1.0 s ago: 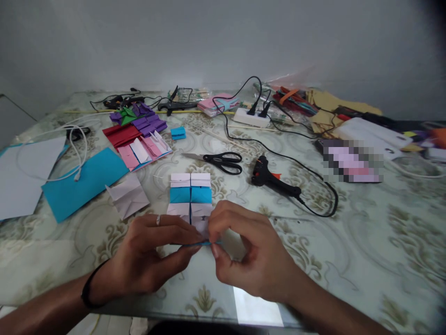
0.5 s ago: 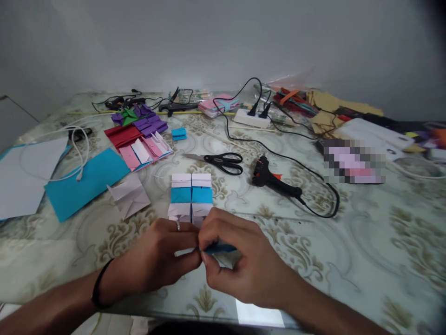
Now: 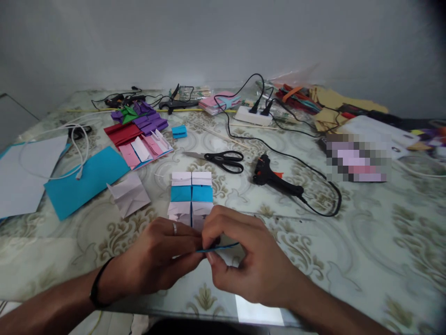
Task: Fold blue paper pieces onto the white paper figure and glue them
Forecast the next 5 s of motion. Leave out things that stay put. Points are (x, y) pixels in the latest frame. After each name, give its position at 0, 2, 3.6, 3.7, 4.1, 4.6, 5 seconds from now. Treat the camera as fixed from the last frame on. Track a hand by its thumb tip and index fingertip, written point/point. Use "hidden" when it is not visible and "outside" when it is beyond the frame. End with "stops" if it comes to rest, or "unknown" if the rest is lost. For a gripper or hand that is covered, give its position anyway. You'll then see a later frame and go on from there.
folded blue paper piece: (213, 248) (207, 253) (210, 250) (212, 252) (209, 243) (201, 244) (202, 246)
left hand: (207, 251)/(193, 266) (205, 255)/(212, 260) unknown
right hand: (212, 253)/(210, 255) (212, 251)/(211, 259) (210, 249)/(209, 258) (211, 251)/(209, 258) (217, 244)/(217, 247) (218, 243)/(218, 248) (215, 245)/(213, 254)

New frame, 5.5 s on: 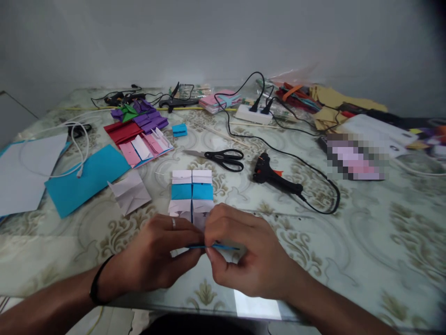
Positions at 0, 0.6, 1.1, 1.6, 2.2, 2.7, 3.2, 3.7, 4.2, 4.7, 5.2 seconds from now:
folded blue paper piece: (210, 246) (203, 240) (198, 244) (213, 248) (206, 244) (199, 238) (203, 246) (201, 236) (197, 238) (212, 240) (203, 237)
left hand: (202, 246)/(209, 253) (202, 244)/(215, 242) (198, 244)/(218, 246) (201, 242)/(205, 257) (206, 245)/(211, 248) (198, 240)/(212, 236) (202, 249)/(217, 251) (202, 240)/(215, 238) (201, 241)/(218, 243) (203, 242)/(207, 252) (203, 241)/(210, 242)
right hand: (212, 244)/(211, 257) (218, 241)/(220, 246) (220, 242)/(220, 250) (213, 247)/(212, 255) (214, 243)/(213, 246) (223, 238)/(224, 241) (215, 243)/(213, 251) (215, 238)/(214, 242) (219, 237)/(217, 243) (213, 241)/(212, 246) (211, 239)/(211, 241)

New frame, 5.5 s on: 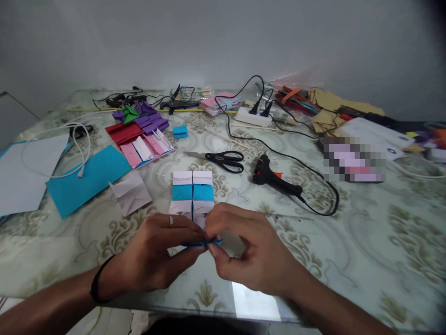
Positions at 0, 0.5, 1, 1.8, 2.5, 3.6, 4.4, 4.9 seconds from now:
folded blue paper piece: (201, 243) (204, 241) (204, 245) (194, 230) (198, 212) (204, 205) (205, 211) (206, 214)
left hand: (202, 246)/(213, 248) (200, 243)/(202, 254) (203, 247)/(216, 250) (201, 235)/(206, 236) (200, 225)/(205, 200) (201, 226)/(207, 205) (202, 215)/(205, 192) (204, 219)/(199, 199)
right hand: (213, 243)/(211, 248) (208, 239)/(209, 247) (204, 244)/(207, 252) (210, 226)/(211, 233) (204, 218)/(207, 218) (206, 209)/(206, 209) (213, 223)/(212, 188) (214, 220)/(214, 193)

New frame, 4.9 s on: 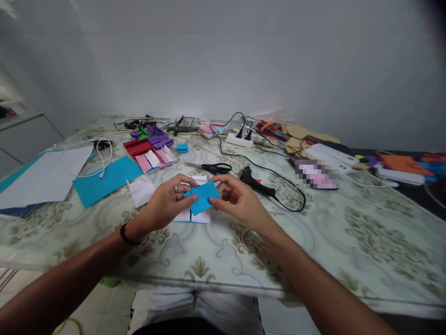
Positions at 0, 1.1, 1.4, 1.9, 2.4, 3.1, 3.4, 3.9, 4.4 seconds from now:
left hand: (201, 199)/(198, 187) (195, 197)/(205, 196) (197, 198)/(209, 200) (194, 200)/(209, 203) (200, 197)/(195, 193) (201, 194)/(194, 192) (200, 195)/(195, 193) (201, 200)/(205, 195) (202, 203)/(207, 198)
right hand: (208, 200)/(209, 184) (213, 200)/(209, 189) (218, 197)/(214, 195) (209, 197)/(210, 193) (206, 201)/(213, 196) (206, 201)/(213, 196) (207, 200)/(213, 196) (209, 200)/(214, 194) (211, 197)/(214, 195)

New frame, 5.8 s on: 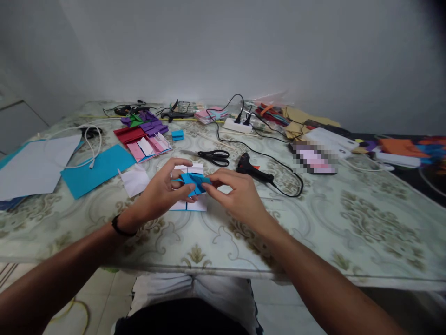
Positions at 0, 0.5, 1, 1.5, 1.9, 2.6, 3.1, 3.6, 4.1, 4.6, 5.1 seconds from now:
folded blue paper piece: (194, 183) (196, 186) (199, 193) (196, 181) (197, 181) (198, 186) (198, 184) (201, 191) stops
left hand: (196, 185)/(193, 167) (198, 196)/(199, 199) (199, 197)/(198, 198) (197, 189)/(191, 190) (199, 188)/(192, 188) (190, 189)/(195, 194) (197, 188)/(195, 190) (201, 189)/(199, 201) (197, 191)/(195, 207) (198, 191)/(191, 207) (198, 192)/(196, 200)
right hand: (203, 184)/(202, 187) (202, 192)/(209, 195) (199, 199)/(210, 199) (198, 192)/(206, 196) (199, 189)/(210, 195) (198, 194)/(197, 194) (203, 185)/(199, 176) (204, 191)/(197, 185) (212, 189)/(204, 194) (198, 195)/(199, 183) (197, 192)/(200, 192)

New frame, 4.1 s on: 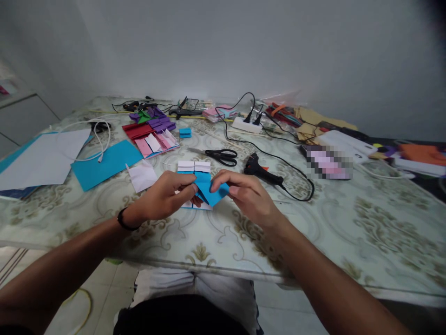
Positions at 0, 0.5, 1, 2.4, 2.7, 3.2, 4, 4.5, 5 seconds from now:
left hand: (206, 189)/(203, 205) (207, 189)/(198, 205) (207, 190)/(203, 198) (204, 191)/(204, 195) (199, 189)/(201, 192) (203, 188)/(204, 189) (205, 195)/(207, 194) (205, 190)/(203, 191) (204, 190)/(205, 182)
right hand: (222, 187)/(212, 193) (206, 193)/(207, 181) (206, 190)/(208, 190) (213, 190)/(213, 196) (212, 188)/(214, 177) (217, 185)/(219, 192) (208, 192)/(210, 194) (209, 191)/(219, 193) (208, 189)/(212, 190)

